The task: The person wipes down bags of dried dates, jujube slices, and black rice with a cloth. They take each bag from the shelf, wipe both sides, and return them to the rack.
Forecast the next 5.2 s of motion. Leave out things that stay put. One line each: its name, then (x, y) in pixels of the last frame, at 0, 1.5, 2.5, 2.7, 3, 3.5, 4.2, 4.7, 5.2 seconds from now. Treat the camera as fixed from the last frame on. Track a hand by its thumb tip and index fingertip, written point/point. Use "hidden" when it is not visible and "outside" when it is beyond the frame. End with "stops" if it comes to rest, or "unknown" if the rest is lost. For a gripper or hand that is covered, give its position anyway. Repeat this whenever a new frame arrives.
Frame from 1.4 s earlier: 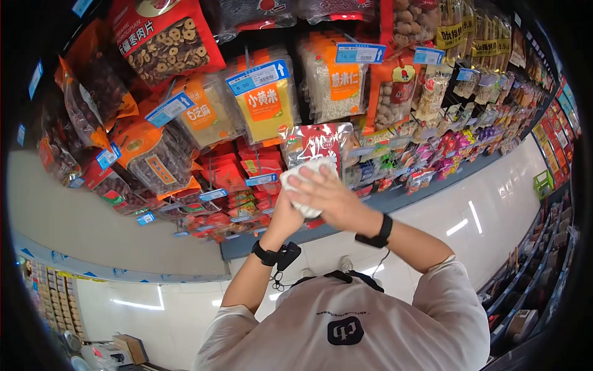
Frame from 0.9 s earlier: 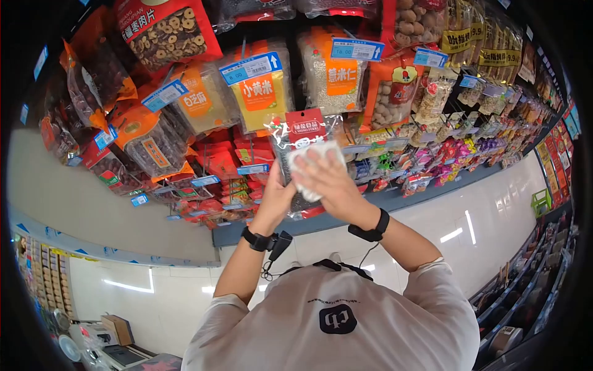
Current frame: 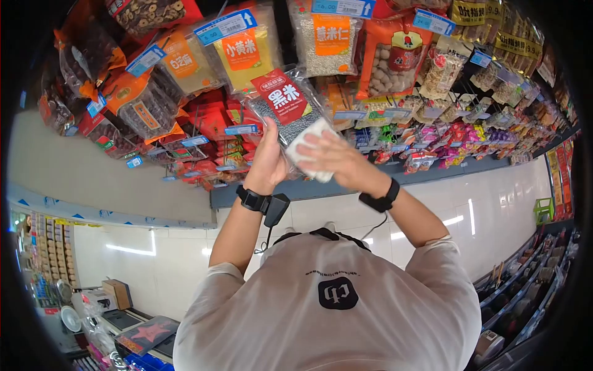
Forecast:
black rice bag with red label: (291, 121) (276, 153) (273, 169) (277, 180) (305, 168) (291, 160) (302, 168) stops
white cloth: (311, 149) (301, 157) (286, 167) (290, 174) (339, 174) (351, 159) (307, 152) (309, 164) (308, 146)
left hand: (265, 115)/(295, 111) (258, 151)/(272, 140) (255, 178)/(269, 154) (250, 178)/(279, 152) (289, 183)/(280, 148) (285, 181)/(279, 157) (301, 191)/(291, 165) (299, 190)/(289, 166) (306, 196)/(293, 167)
right hand: (327, 166)/(300, 165) (294, 170)/(304, 136) (278, 176)/(289, 144) (267, 190)/(297, 149) (311, 172)/(320, 146) (330, 155)/(337, 137) (311, 158)/(301, 133) (312, 176)/(293, 154) (316, 150)/(309, 118)

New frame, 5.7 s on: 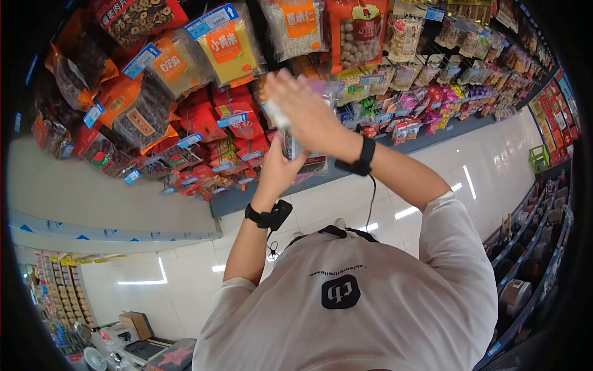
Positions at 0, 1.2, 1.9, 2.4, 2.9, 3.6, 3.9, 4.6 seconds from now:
black rice bag with red label: (300, 134) (290, 117) (279, 115) (263, 109) (275, 104) (303, 104) (290, 105) (267, 122)
white cloth: (277, 113) (321, 128) (298, 164) (306, 125) (312, 128) (325, 117) (317, 114) (302, 145)
left hand: (307, 151)/(290, 129) (292, 133)/(280, 121) (281, 127)/(277, 118) (271, 119)/(266, 109) (277, 123)/(281, 115) (297, 123)/(313, 110) (270, 127)/(290, 108) (266, 142)/(279, 126)
right hand: (290, 115)/(270, 85) (326, 135)/(316, 105) (307, 162)/(288, 140) (314, 127)/(304, 99) (315, 131)/(318, 99) (329, 125)/(325, 102) (317, 131)/(312, 105) (308, 146)/(297, 130)

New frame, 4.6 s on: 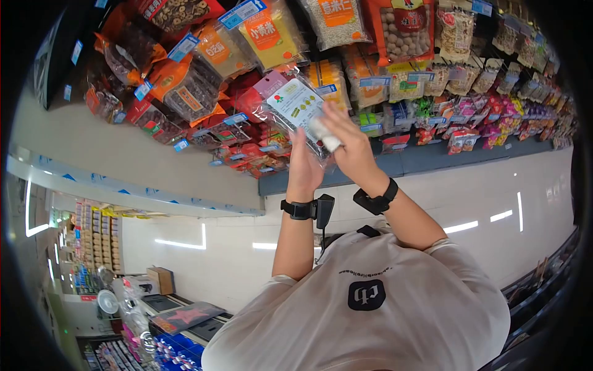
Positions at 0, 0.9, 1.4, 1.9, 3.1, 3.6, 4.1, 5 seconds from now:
black rice bag with red label: (294, 109) (280, 103) (299, 94) (297, 101) (308, 83) (229, 95) (204, 15) outside
white cloth: (324, 134) (324, 141) (319, 113) (312, 116) (334, 98) (269, 87) (249, 13) outside
left hand: (289, 127)/(309, 113) (286, 115)/(299, 104) (288, 116)/(309, 102) (285, 121)/(301, 109) (292, 122)/(290, 96) (226, 117)/(222, 99) (195, 41)/(195, 25) unknown
right hand: (331, 136)/(319, 118) (320, 139)/(312, 128) (324, 118)/(316, 92) (321, 119)/(309, 96) (313, 107)/(324, 77) (251, 99)/(266, 88) (223, 32)/(241, 5) outside

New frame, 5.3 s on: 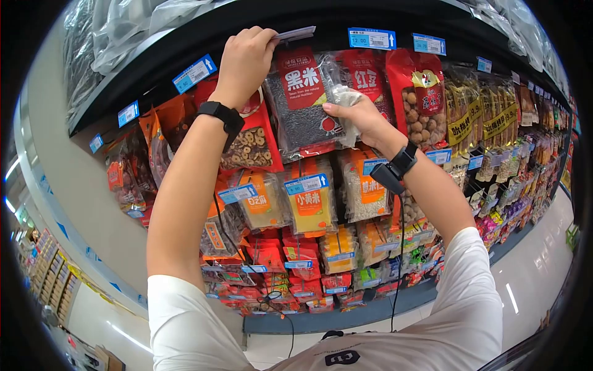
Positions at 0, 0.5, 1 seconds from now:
white cloth: (346, 102) (342, 105) (337, 112)
blue and white price tag: (293, 34) (294, 38) (293, 49)
left hand: (275, 40)/(274, 38) (276, 47)/(277, 40) (282, 63)/(279, 55)
right hand: (325, 108)/(326, 98) (321, 110)/(321, 105) (319, 120)/(329, 112)

